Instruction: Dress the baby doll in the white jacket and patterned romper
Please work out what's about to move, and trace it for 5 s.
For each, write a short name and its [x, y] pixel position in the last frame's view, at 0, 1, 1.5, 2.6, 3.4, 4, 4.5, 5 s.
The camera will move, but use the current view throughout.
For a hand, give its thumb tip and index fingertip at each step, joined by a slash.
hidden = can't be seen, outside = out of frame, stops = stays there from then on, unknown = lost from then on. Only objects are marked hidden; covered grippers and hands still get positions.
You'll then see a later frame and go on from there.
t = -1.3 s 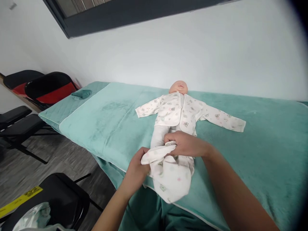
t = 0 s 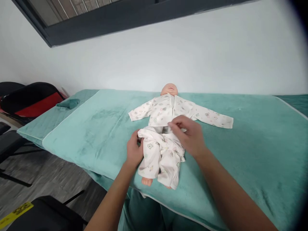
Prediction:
white baby jacket: [169, 110] [193, 117] stops
left hand: [142, 138]/[141, 131] [133, 120]/[130, 118] [146, 142]/[151, 136] [144, 146]/[146, 145] [143, 145]/[145, 145] [143, 144]/[145, 145] [144, 145]/[145, 146] [145, 136]/[146, 138]
right hand: [170, 124]/[172, 129] [222, 122]/[222, 126] [179, 154]/[183, 150] [181, 148]/[182, 147] [184, 152]/[187, 153] [182, 153]/[185, 150] [179, 155]/[187, 158] [186, 147]/[190, 151]

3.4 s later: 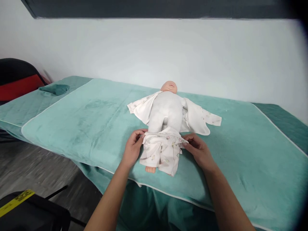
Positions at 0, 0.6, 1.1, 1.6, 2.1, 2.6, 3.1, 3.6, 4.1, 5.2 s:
white patterned baby pants: [162, 151] [162, 149] [161, 150] [164, 148] [167, 134] [166, 138] [167, 139] [170, 140] [167, 140] [165, 139]
left hand: [145, 135]/[145, 135] [145, 134]/[145, 136] [145, 135]/[145, 136] [147, 126]/[147, 129] [152, 106]/[151, 107] [154, 113]/[155, 112] [156, 114]/[154, 116] [157, 109]/[151, 113] [156, 108]/[155, 108] [157, 107]/[156, 109]
right hand: [183, 141]/[184, 143] [181, 143]/[183, 140] [177, 145]/[184, 148] [184, 138]/[187, 142] [184, 107]/[188, 112] [181, 123]/[179, 118] [183, 116]/[186, 119] [184, 112]/[188, 108] [185, 111]/[186, 111] [182, 105]/[183, 108]

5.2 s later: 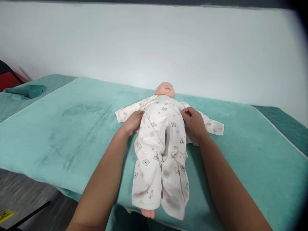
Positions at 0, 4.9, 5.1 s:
white patterned baby pants: [160, 153] [161, 149] [159, 146]
left hand: [150, 115]/[150, 116] [150, 110]/[152, 107] [146, 106]/[148, 102]
right hand: [180, 112]/[181, 116] [176, 112]/[175, 111] [181, 112]/[181, 112]

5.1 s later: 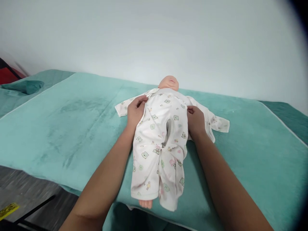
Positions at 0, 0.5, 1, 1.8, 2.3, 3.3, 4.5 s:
white patterned baby pants: [160, 144] [159, 146] [159, 145] [159, 147] [161, 144] [162, 152] [163, 153]
left hand: [146, 102]/[148, 98] [157, 94]/[154, 97] [159, 95]/[157, 96] [150, 97]/[151, 93] [139, 122]/[140, 120] [153, 207]/[158, 204] [152, 218]/[158, 220]
right hand: [183, 108]/[183, 108] [173, 96]/[175, 101] [173, 98]/[176, 101] [178, 96]/[178, 94] [186, 117]/[187, 112] [179, 213]/[181, 217] [186, 220]/[188, 222]

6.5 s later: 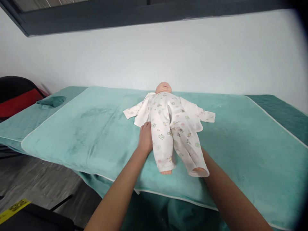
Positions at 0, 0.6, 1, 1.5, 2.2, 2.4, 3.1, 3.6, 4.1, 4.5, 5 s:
white patterned baby pants: [168, 132] [169, 135] [167, 139] stops
white baby jacket: [190, 113] [190, 113] [189, 115] [188, 115] [176, 113] [176, 113] [169, 116] [168, 114] [168, 115] [172, 118] [166, 118]
left hand: [160, 131]/[158, 128] [153, 133]/[155, 136] [139, 128]/[144, 126] [139, 123]/[139, 124] [137, 123]/[137, 122] [134, 121]/[134, 120] [140, 109]/[141, 111] [156, 115]/[159, 111] [157, 107]/[154, 103] [170, 104]/[173, 95] [157, 99]/[159, 88]

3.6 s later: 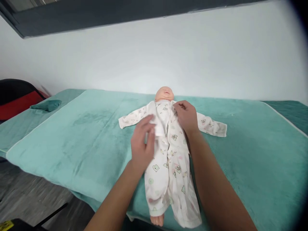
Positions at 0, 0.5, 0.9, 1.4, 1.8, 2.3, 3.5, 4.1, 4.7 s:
left hand: [154, 132]/[157, 126] [155, 119]/[152, 112] [172, 117]/[176, 105] [156, 108]/[159, 95] [163, 94]/[164, 95] [163, 97]/[163, 98] [163, 100]/[165, 98] [162, 106]/[165, 107] [165, 107]/[164, 110]
right hand: [176, 105]/[174, 107] [175, 105]/[174, 105] [173, 102]/[174, 105] [170, 104]/[172, 108] [174, 93]/[174, 101] [169, 96]/[167, 100] [172, 97]/[171, 99] [167, 109]/[169, 109] [170, 107]/[169, 108]

